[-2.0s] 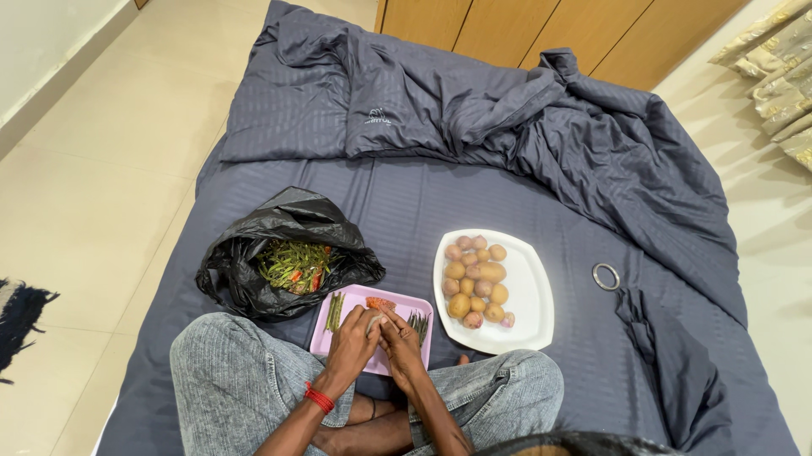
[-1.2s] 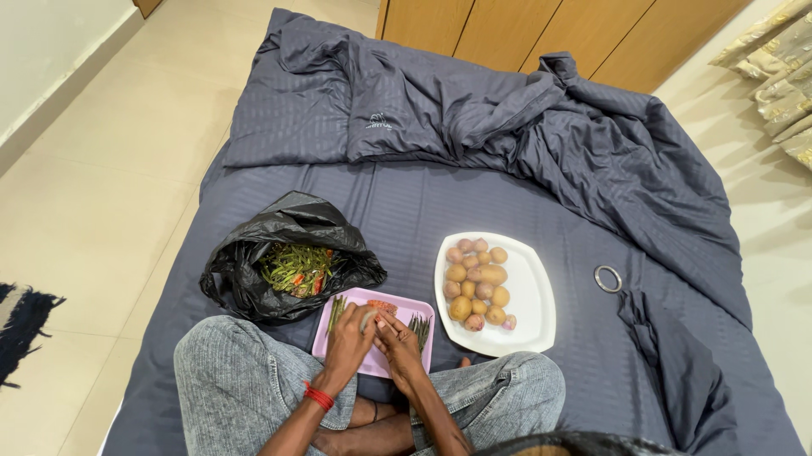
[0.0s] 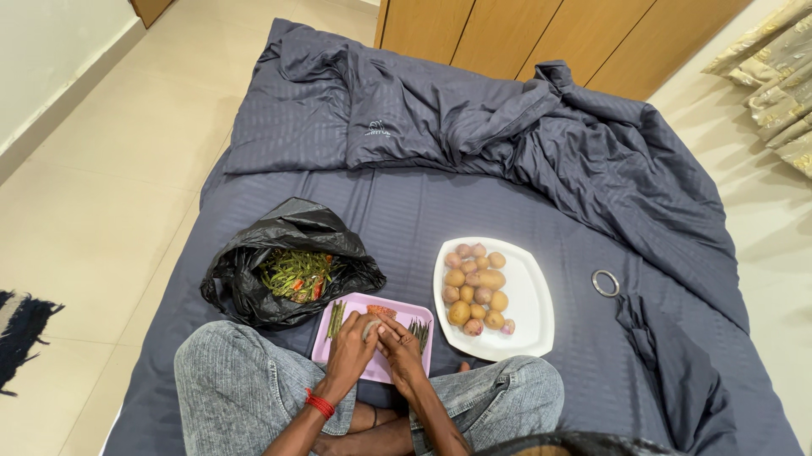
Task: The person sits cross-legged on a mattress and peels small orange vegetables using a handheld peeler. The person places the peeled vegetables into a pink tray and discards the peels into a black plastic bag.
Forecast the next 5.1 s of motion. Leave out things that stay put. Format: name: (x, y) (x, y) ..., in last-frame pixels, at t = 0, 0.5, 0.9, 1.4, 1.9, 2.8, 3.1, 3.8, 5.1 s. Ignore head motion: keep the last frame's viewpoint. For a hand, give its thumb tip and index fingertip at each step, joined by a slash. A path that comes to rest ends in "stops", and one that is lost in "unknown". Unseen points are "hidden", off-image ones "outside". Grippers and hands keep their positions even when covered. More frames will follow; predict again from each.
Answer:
small beige cloth: (370, 328) (369, 326) (373, 331) (351, 321) (353, 331) (357, 333) (357, 334) (362, 337) (332, 321)
short orange carrot piece: hidden hidden hidden (378, 317) (406, 320) (408, 324) (408, 326) hidden hidden
long red-orange carrot piece: (317, 290) (317, 290) (317, 290) (317, 290) (317, 290) (317, 290) (317, 290) (317, 290) (308, 275)
left hand: (373, 328)/(373, 318) (371, 325)/(371, 314) (376, 330)/(376, 319) (359, 316)/(356, 309) (355, 315)/(352, 311) (356, 318)/(354, 315) (357, 319)/(355, 316) (361, 313)/(368, 323) (331, 319)/(334, 311)
right hand: (381, 328)/(378, 314) (383, 327)/(379, 314) (383, 326)/(379, 314) (388, 326)/(384, 314) (410, 325)/(410, 319) (407, 336)/(416, 332) (402, 332)/(408, 326) (372, 327)/(370, 324) (316, 295)/(308, 278)

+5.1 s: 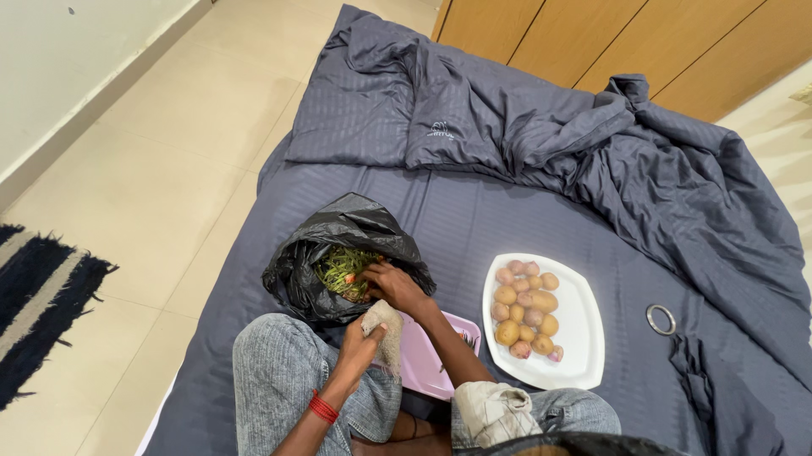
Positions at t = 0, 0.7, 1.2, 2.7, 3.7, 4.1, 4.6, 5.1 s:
small beige cloth: (384, 329) (386, 329) (384, 329) (424, 350) (423, 343) (424, 344) (428, 358) (427, 358)
long red-orange carrot piece: (362, 277) (363, 273) (369, 270) (432, 325) (432, 331) (432, 330) (429, 323) (425, 323)
left hand: (384, 328)/(386, 318) (386, 326)/(384, 318) (386, 327)/(378, 314) (413, 358)/(430, 333) (410, 352)/(429, 325) (410, 352)/(430, 326) (422, 362)/(435, 340) (417, 364)/(434, 340)
right hand: (368, 298)/(361, 280) (371, 275)/(369, 268) (373, 272)/(368, 265) (434, 347)/(431, 320) (434, 353)/(427, 324) (437, 353)/(428, 325) (434, 346)/(428, 325) (431, 355)/(425, 325)

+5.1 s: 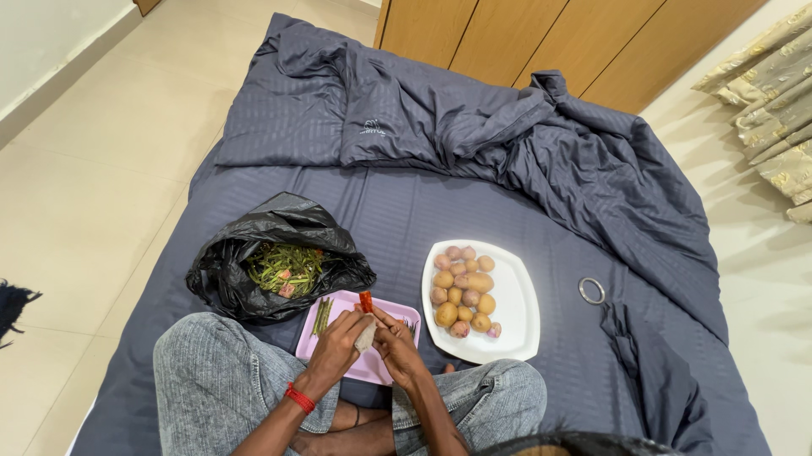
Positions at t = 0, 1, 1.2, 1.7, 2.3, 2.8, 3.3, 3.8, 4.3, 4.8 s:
long red-orange carrot piece: (365, 303) (369, 304) (374, 313) (372, 314) (374, 315) (375, 316) (375, 317) (374, 313) (366, 304) (366, 304)

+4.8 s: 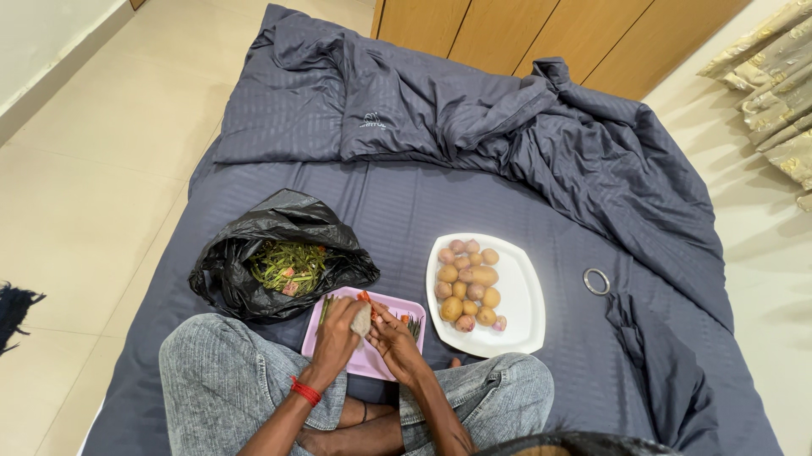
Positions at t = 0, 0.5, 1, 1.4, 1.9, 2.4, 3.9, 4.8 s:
small beige cloth: (362, 320) (368, 327) (374, 327) stops
long red-orange carrot piece: (365, 299) (366, 301) (367, 301) (370, 300) (377, 302) (381, 303) (387, 306) (379, 300)
left hand: (349, 331)/(363, 304) (359, 331)/(373, 306) (364, 336)/(375, 312) (360, 335)/(375, 309) (369, 337)/(379, 310) (372, 339)/(383, 310) (370, 328)/(377, 303) (374, 333)/(382, 306)
right hand: (378, 322)/(370, 303) (382, 319)/(372, 304) (385, 319)/(371, 300) (386, 317)/(374, 299) (392, 319)/(381, 303) (390, 321)/(382, 304) (390, 314)/(381, 302) (392, 314)/(381, 304)

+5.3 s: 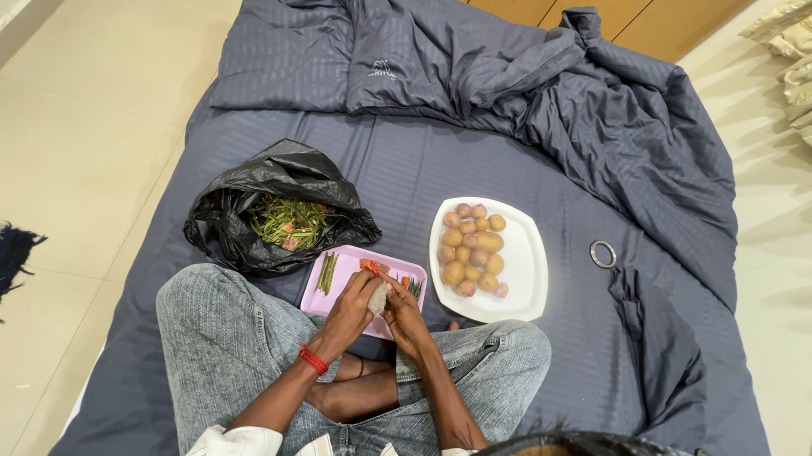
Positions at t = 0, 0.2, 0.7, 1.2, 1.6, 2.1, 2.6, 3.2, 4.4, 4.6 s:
small beige cloth: (377, 298) (367, 283) (358, 283) (362, 293) (367, 296) (361, 289) (369, 290) (377, 296) (370, 289) (371, 290)
long red-orange carrot piece: (373, 270) (379, 281) (375, 280) (381, 279) (381, 280) (375, 277) (368, 267) (370, 266) (387, 282) (387, 282)
left hand: (365, 306)/(379, 280) (358, 291)/(370, 264) (352, 283)/(363, 261) (379, 290)/(371, 280) (364, 306)/(372, 280) (361, 291)/(367, 269) (363, 299)/(372, 271) (364, 302)/(381, 278) (361, 300)/(374, 270) (359, 298)/(374, 270)

